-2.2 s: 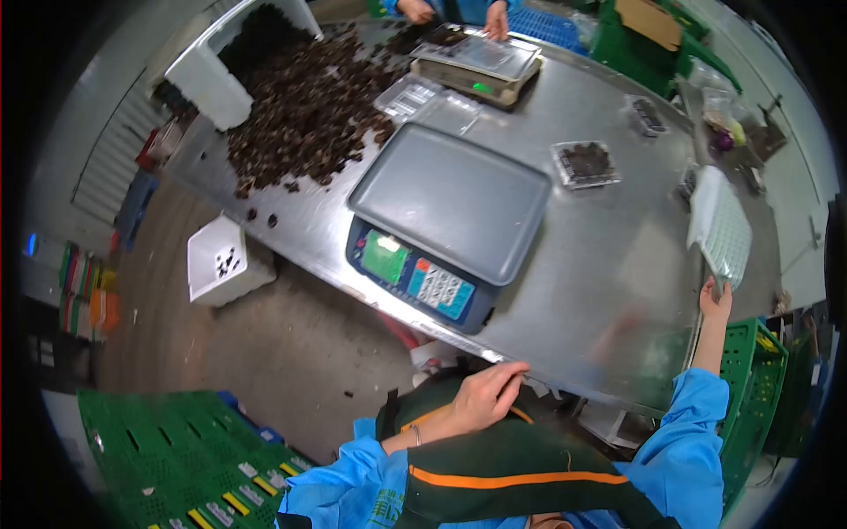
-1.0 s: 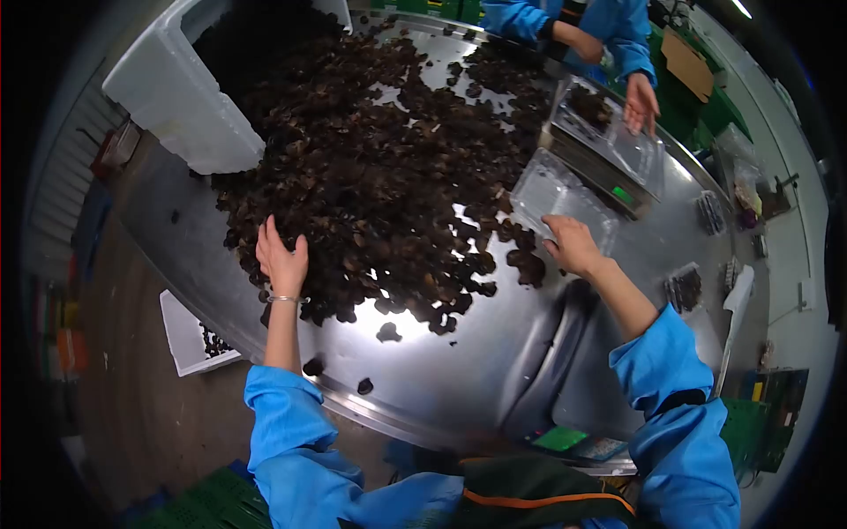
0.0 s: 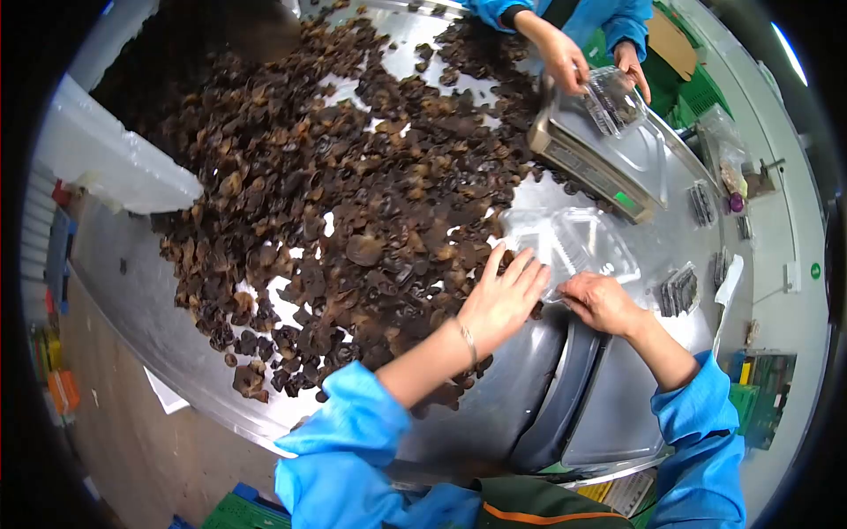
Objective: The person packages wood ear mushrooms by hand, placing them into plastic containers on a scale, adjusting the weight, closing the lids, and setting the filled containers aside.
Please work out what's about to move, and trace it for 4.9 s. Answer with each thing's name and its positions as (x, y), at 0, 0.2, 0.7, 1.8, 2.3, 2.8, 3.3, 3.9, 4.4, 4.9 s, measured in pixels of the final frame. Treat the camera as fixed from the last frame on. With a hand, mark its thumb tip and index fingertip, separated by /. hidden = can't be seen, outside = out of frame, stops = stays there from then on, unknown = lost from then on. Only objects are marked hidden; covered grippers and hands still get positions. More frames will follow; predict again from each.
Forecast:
clear plastic clamshell container: (569, 254) (583, 247) (582, 247) (607, 399) (652, 408) (652, 404) (652, 404) (652, 404) (652, 404) hidden
clear plastic clamshell container: hidden hidden hidden (710, 250) (698, 292) (683, 397) (658, 318) (559, 218) stops
clear plastic clamshell container: hidden hidden hidden (743, 284) (746, 339) (743, 442) (771, 334) (684, 259) hidden hidden
left hand: (518, 300)/(540, 273) (543, 298)/(551, 292) (585, 296)/(582, 275) (649, 508)/(664, 509) (658, 487)/(685, 474) (689, 522)/(699, 509) (688, 482)/(701, 478) (200, 183)/(195, 166) (215, 169)/(213, 163) (200, 191)/(194, 176)
right hand: (568, 303)/(562, 294) (594, 307)/(591, 291) (655, 452)/(659, 444) (730, 321)/(733, 305) (747, 387)/(757, 350) (692, 517)/(759, 423) (787, 369)/(779, 322) (725, 292)/(716, 284) (608, 233)/(601, 225) (248, 182)/(246, 172)

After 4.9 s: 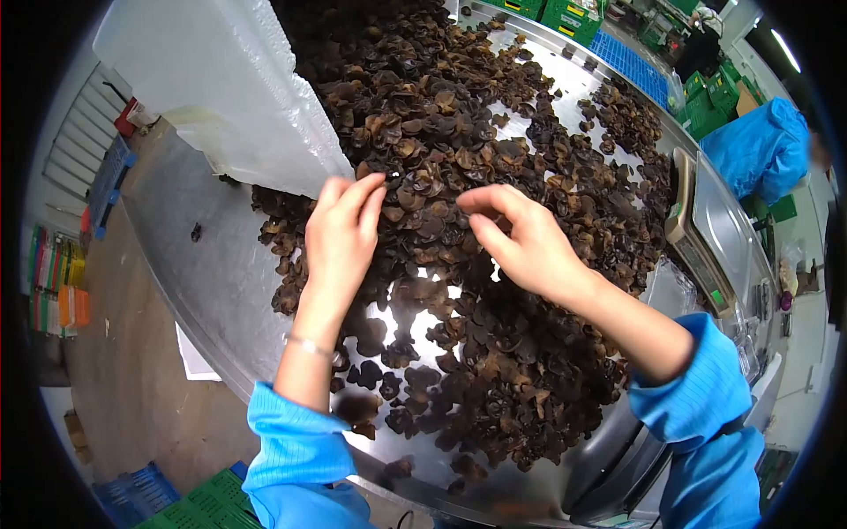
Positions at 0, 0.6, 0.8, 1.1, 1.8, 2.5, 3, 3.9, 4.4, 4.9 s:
handful of wood ear mushrooms: hidden hidden hidden hidden hidden hidden hidden (639, 476) (740, 493) (706, 491)
left hand: (381, 195)/(377, 174) (399, 170)/(392, 158) (412, 180)/(407, 181) (384, 180)/(373, 165) (484, 316)/(473, 304) outside (453, 449)/(383, 403) (645, 498)/(660, 480) (727, 500)/(744, 483) (703, 483)/(722, 475)
right hand: (482, 218)/(469, 201) (489, 239)/(476, 228) (473, 217)/(464, 189) (434, 185)/(431, 170) (515, 295)/(510, 278) outside (588, 318)/(585, 319) (639, 466)/(633, 447) (743, 492)/(748, 479) (692, 502)/(713, 483)

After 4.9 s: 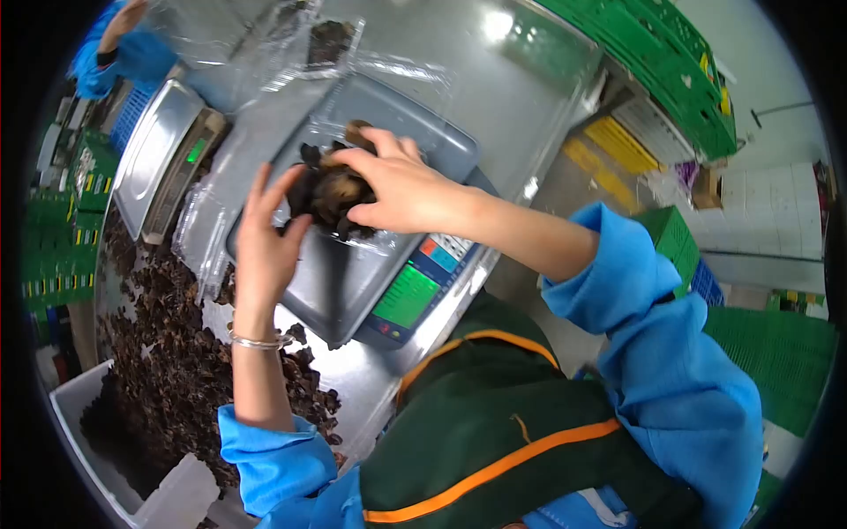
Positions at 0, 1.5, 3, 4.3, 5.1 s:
handful of wood ear mushrooms: (333, 189) (337, 215) (339, 226) stops
left hand: (303, 219)/(298, 167) (294, 193)/(290, 175) (240, 365)/(219, 365) (349, 346)/(340, 340) (296, 213)/(287, 202)
right hand: (361, 209)/(341, 154) (367, 186)/(337, 167) (328, 204)/(311, 191) (279, 115)/(297, 109) (360, 170)/(344, 148)

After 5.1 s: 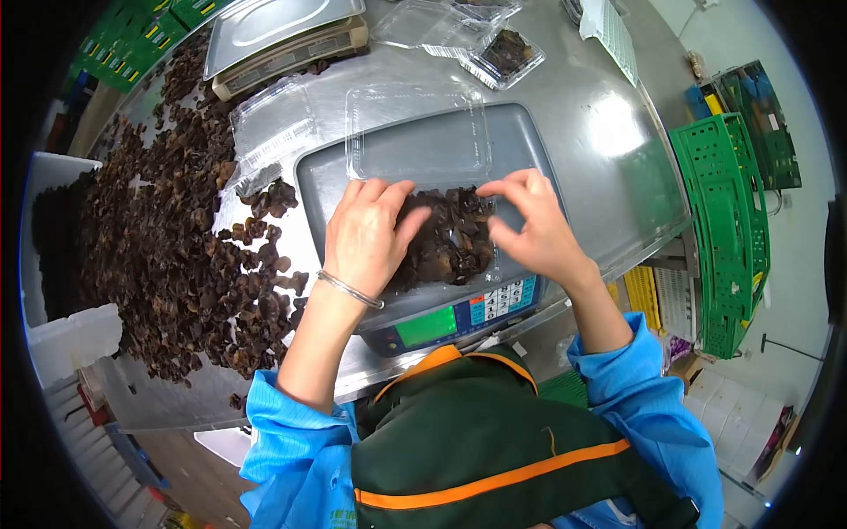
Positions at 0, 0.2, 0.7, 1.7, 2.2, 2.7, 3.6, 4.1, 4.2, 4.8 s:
clear plastic clamshell container: (426, 209) (426, 209) (426, 209) (497, 87) (597, 189) (633, 130) stops
clear plastic clamshell container: (274, 132) (274, 132) (274, 132) (274, 132) (274, 132) (172, 147) (413, 205) stops
handful of wood ear mushrooms: (441, 238) (441, 238) (441, 238) (502, 89) (599, 191) (633, 131) stops
handful of wood ear mushrooms: hidden hidden hidden hidden hidden hidden (262, 316) (240, 319) (241, 320) (479, 231)
left hand: (412, 203)/(412, 187) (392, 217)/(389, 203) (186, 324)/(167, 327) (393, 223)/(375, 201) (297, 147)/(290, 108) (215, 197)/(208, 186) (265, 347)/(226, 332) (239, 351)/(203, 323) (242, 343)/(218, 314) (461, 272)/(444, 206)
right hand: (493, 211)/(493, 180) (490, 215)/(492, 195) (548, 106)/(546, 105) (632, 212)/(626, 169) (637, 181)/(615, 173) (654, 179)/(642, 163) (559, 244)/(586, 229) (225, 300)/(249, 297) (204, 302)/(223, 310) (500, 187)/(460, 198)

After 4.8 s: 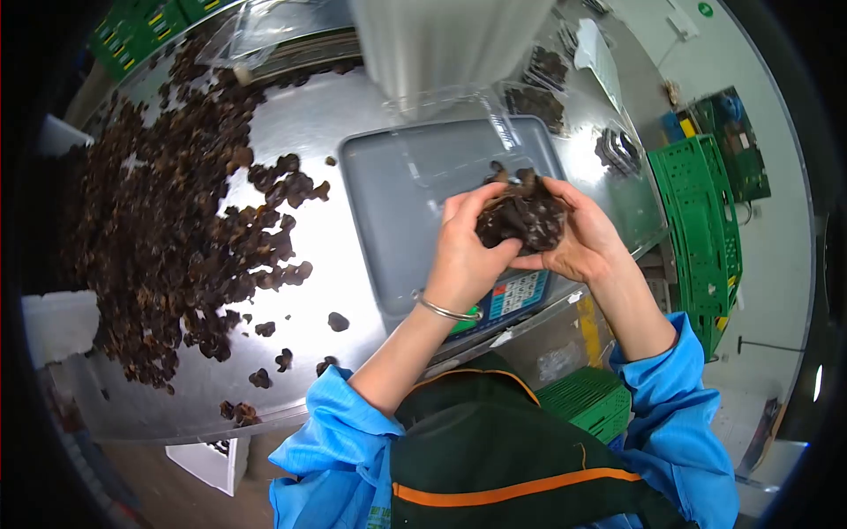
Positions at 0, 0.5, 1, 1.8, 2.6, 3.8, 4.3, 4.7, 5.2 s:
clear plastic clamshell container: (463, 179) (463, 179) (463, 179) (463, 179) (463, 179) (493, 228) (640, 201) stops
handful of wood ear mushrooms: (523, 216) (485, 233) (448, 239) (448, 239) (448, 239) (500, 228) (641, 201) stops
left hand: (514, 248)/(504, 188) (477, 273)/(482, 210) (365, 345)/(321, 316) (285, 231)/(260, 210) (359, 308)/(357, 298) (526, 255)/(513, 232) outside outside outside
right hand: (550, 175)/(514, 184) (538, 253)/(525, 223) (539, 254)/(533, 230) (537, 250)/(545, 206) (518, 241)/(516, 216) (606, 259)/(600, 245) (626, 252)/(622, 242) (577, 254)/(563, 247) (546, 324)/(533, 313)

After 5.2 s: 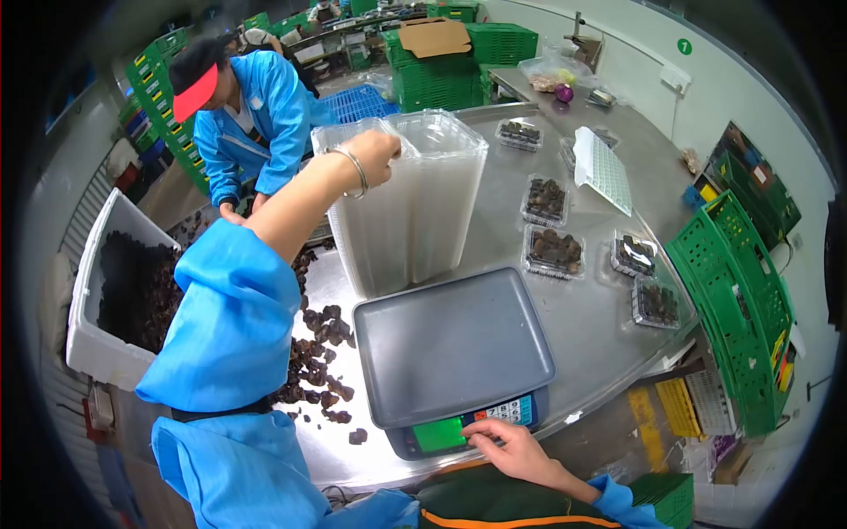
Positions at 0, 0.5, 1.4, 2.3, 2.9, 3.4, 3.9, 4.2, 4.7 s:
clear plastic clamshell container: (400, 138) (406, 133) (463, 354) (427, 388) (436, 379) (447, 374) (447, 362) (436, 358) (215, 398)
clear plastic clamshell container: hidden hidden (440, 369) (401, 401) (410, 392) (423, 387) (436, 369) (419, 369) (527, 325)
left hand: (382, 168)/(391, 155) (387, 166)/(372, 155) (470, 412)/(474, 373) (387, 447)/(414, 431) (373, 424)/(399, 416) (386, 434)/(389, 416) (437, 433)/(438, 423) (428, 430)/(424, 412) (205, 466)/(193, 454)
right hand: (476, 439)/(468, 431) (479, 446)/(471, 436) (446, 454)/(495, 336) (401, 421)/(434, 336) (407, 426)/(457, 333) (421, 437)/(472, 335) (512, 386)/(506, 371) (484, 403)/(486, 368) (556, 359)/(556, 349)

